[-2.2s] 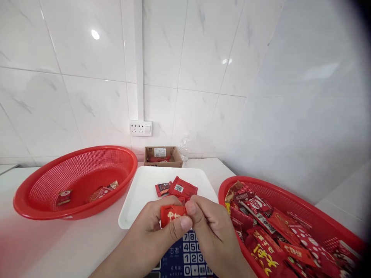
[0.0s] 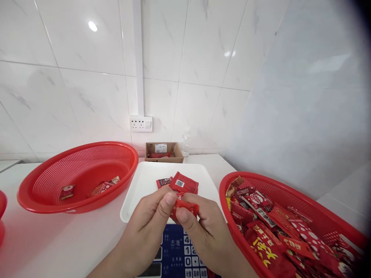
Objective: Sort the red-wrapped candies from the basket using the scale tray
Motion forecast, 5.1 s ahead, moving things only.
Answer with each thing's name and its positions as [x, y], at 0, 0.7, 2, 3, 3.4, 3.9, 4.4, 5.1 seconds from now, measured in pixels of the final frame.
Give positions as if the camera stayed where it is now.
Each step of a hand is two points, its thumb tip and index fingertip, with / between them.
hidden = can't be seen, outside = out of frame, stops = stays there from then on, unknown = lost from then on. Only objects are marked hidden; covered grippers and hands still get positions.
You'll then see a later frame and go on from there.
orange-red candy packet with gold lettering: [184, 207] [175, 194] [182, 208] [182, 208] [185, 213] [186, 213] [187, 204] [181, 211]
left hand: [176, 191]/[178, 219] [176, 182]/[178, 202] [184, 194]/[182, 217] [176, 195]/[180, 216] [206, 228]/[203, 194] [203, 223]/[200, 202] [193, 205]/[197, 191] [181, 198]/[182, 211]
right hand: [178, 204]/[183, 227] [183, 184]/[181, 201] [184, 194]/[187, 217] [176, 200]/[180, 224] [175, 203]/[185, 231] [178, 204]/[188, 233] [189, 195]/[188, 225] [183, 198]/[183, 215]

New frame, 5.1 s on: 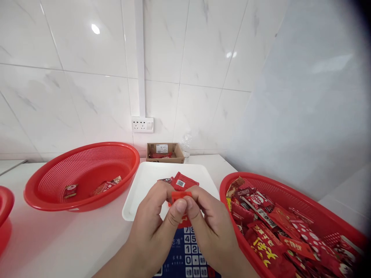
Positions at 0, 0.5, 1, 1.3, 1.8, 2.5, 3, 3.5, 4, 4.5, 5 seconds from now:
orange-red candy packet with gold lettering: [181, 208] [179, 212] [179, 199] [186, 202] [196, 204] [192, 214] [192, 213] [199, 206] [192, 202] [187, 204] [196, 196]
left hand: [181, 196]/[182, 208] [175, 192]/[171, 216] [174, 189]/[174, 208] [182, 195]/[186, 218] [188, 204]/[197, 218] [205, 251]/[200, 194] [206, 233]/[201, 202] [193, 211]/[197, 187] [184, 198]/[194, 209] [183, 196]/[185, 223] [189, 202]/[198, 211]
right hand: [183, 196]/[183, 213] [177, 199]/[181, 219] [180, 197]/[176, 204] [186, 203]/[180, 198] [186, 206]/[170, 186] [184, 212]/[169, 241] [175, 214]/[179, 234] [192, 200]/[180, 225] [187, 199]/[184, 223] [196, 195]/[188, 227] [197, 198]/[182, 193]

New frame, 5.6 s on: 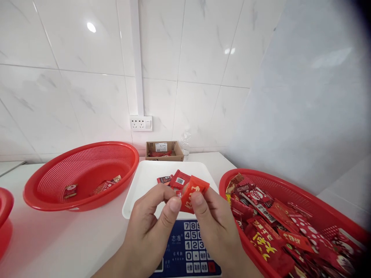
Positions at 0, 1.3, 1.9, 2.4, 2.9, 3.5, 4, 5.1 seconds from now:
orange-red candy packet with gold lettering: [192, 194] [177, 202] [171, 202] [169, 198] [167, 203] [174, 209] [187, 198] [200, 207]
left hand: [179, 195]/[180, 214] [192, 207]/[190, 218] [182, 203]/[185, 223] [182, 200]/[183, 215] [186, 200]/[181, 226] [188, 217]/[171, 226] [190, 210]/[192, 224] [187, 211]/[193, 234]
right hand: [190, 191]/[181, 199] [183, 199]/[188, 221] [171, 222]/[173, 220] [176, 206]/[177, 218] [182, 228]/[180, 224] [170, 215]/[172, 200] [188, 197]/[183, 201] [185, 201]/[191, 231]

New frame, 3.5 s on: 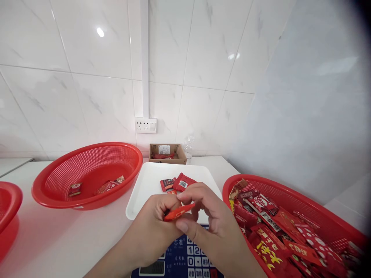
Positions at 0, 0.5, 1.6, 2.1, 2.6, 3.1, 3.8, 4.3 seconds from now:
orange-red candy packet with gold lettering: [179, 212] [193, 201] [205, 211] [204, 217] [202, 214] [198, 206] [204, 196] [188, 189]
left hand: [193, 220]/[175, 228] [196, 213]/[196, 227] [192, 214]/[197, 237] [216, 238]/[201, 242] [195, 209]/[184, 233] [188, 199]/[181, 226] [192, 204]/[193, 217] [184, 193]/[193, 205]
right hand: [176, 217]/[177, 202] [193, 199]/[188, 204] [191, 203]/[196, 234] [187, 206]/[197, 234] [197, 210]/[194, 235] [191, 204]/[186, 223] [197, 193]/[197, 211] [195, 191]/[185, 191]

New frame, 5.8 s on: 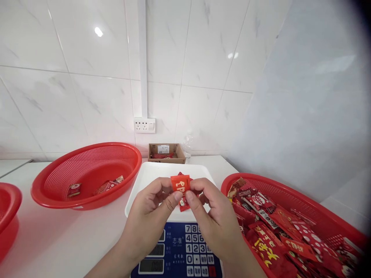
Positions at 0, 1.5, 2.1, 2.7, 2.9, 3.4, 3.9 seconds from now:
orange-red candy packet with gold lettering: [181, 190] [176, 192] [181, 196] [176, 189] [172, 187] [174, 189] [179, 191]
left hand: [182, 189]/[184, 189] [185, 192]/[189, 205] [189, 196]/[199, 203] [184, 191]/[184, 190] [180, 188]/[184, 186] [181, 188]/[179, 196] [184, 191]/[181, 197]
right hand: [187, 191]/[184, 196] [186, 189]/[184, 211] [188, 188]/[186, 210] [184, 190]/[180, 205] [183, 193]/[177, 205] [183, 190]/[178, 193] [182, 191]/[180, 192]

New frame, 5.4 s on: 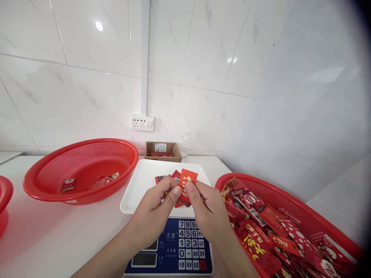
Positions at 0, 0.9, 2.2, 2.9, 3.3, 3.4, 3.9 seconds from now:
orange-red candy packet with gold lettering: [187, 185] [177, 181] [183, 185] [192, 193] [187, 192] stops
left hand: [182, 184]/[183, 201] [178, 182]/[186, 188] [185, 194]/[182, 214] [190, 208]/[187, 218] [194, 204]/[183, 215] stops
right hand: [185, 182]/[184, 203] [181, 185]/[178, 189] [180, 188]/[178, 200] [182, 189]/[177, 212] [178, 188]/[181, 212] [180, 188]/[183, 211] [179, 189]/[186, 212]

